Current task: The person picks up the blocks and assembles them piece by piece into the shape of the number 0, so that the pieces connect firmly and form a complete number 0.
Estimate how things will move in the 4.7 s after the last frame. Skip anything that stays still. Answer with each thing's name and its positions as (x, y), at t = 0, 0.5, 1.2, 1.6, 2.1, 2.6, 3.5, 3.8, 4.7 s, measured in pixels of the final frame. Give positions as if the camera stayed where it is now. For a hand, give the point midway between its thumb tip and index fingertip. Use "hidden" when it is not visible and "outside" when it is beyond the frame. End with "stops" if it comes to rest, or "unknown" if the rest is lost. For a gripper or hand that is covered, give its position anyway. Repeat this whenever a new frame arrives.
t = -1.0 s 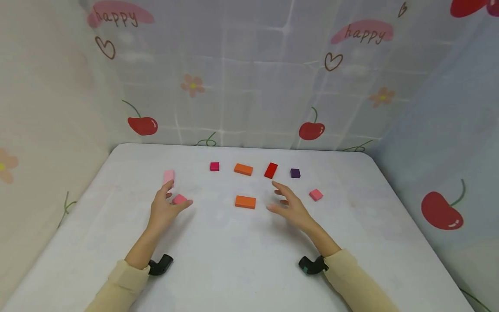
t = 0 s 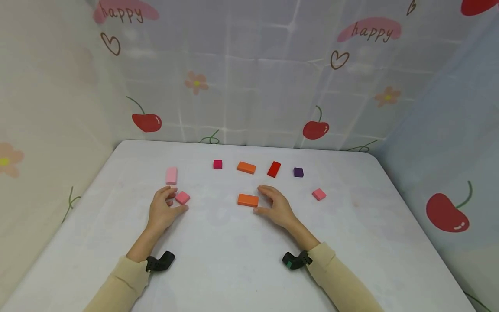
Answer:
small pink square block: (182, 198) (183, 198) (186, 198) (198, 203) (215, 220) (222, 233) (225, 238) (226, 240) (228, 241)
orange rectangular block: (248, 200) (248, 200) (249, 201) (254, 204) (254, 225) (251, 244) stops
left hand: (182, 198) (183, 199) (187, 199) (199, 205) (216, 223) (223, 235) (227, 241) (228, 243) (229, 245)
right hand: (257, 199) (256, 201) (257, 202) (261, 206) (262, 226) (259, 244) (257, 249) stops

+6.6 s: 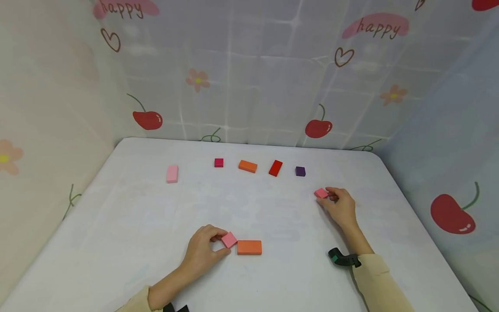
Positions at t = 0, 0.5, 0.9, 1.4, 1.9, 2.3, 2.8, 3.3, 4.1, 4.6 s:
small pink square block: (321, 193) (321, 193) (321, 193) (294, 207) (274, 230) (269, 237) stops
right hand: (325, 193) (325, 195) (324, 194) (297, 209) (277, 233) (271, 239) stops

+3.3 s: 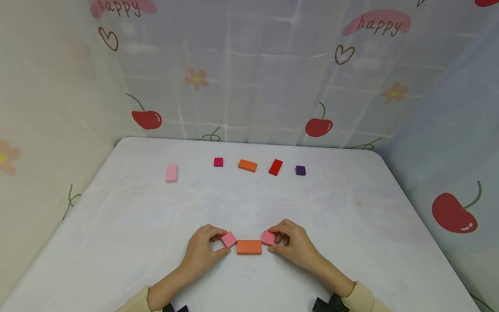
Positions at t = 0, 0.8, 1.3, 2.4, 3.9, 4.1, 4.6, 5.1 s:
right hand: (270, 241) (270, 241) (270, 241) (270, 241) (282, 167) stops

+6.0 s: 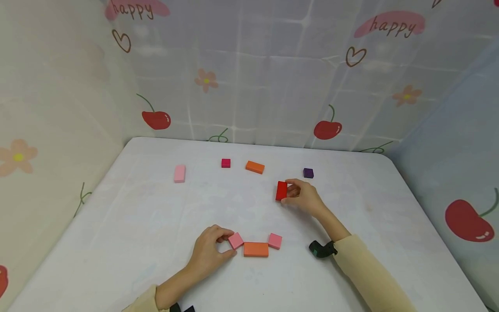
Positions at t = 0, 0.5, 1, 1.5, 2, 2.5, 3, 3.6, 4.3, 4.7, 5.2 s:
red rectangular block: (281, 191) (278, 210) (277, 218) (275, 220) stops
right hand: (286, 190) (282, 211) (281, 218) (281, 221) (281, 222) (282, 220) (281, 228) (277, 231) stops

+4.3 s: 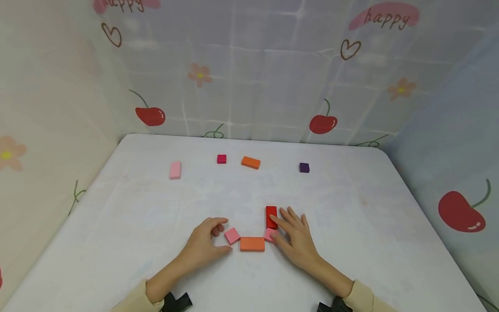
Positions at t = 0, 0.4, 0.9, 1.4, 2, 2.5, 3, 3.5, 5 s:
light pink rectangular block: (175, 170) (175, 170) (175, 170) (175, 170) (176, 170) (176, 169) (192, 175) (212, 193) (230, 216)
left hand: (231, 234) (196, 185) (172, 168) (175, 169) (175, 170) (176, 169) (192, 175) (212, 193) (230, 217)

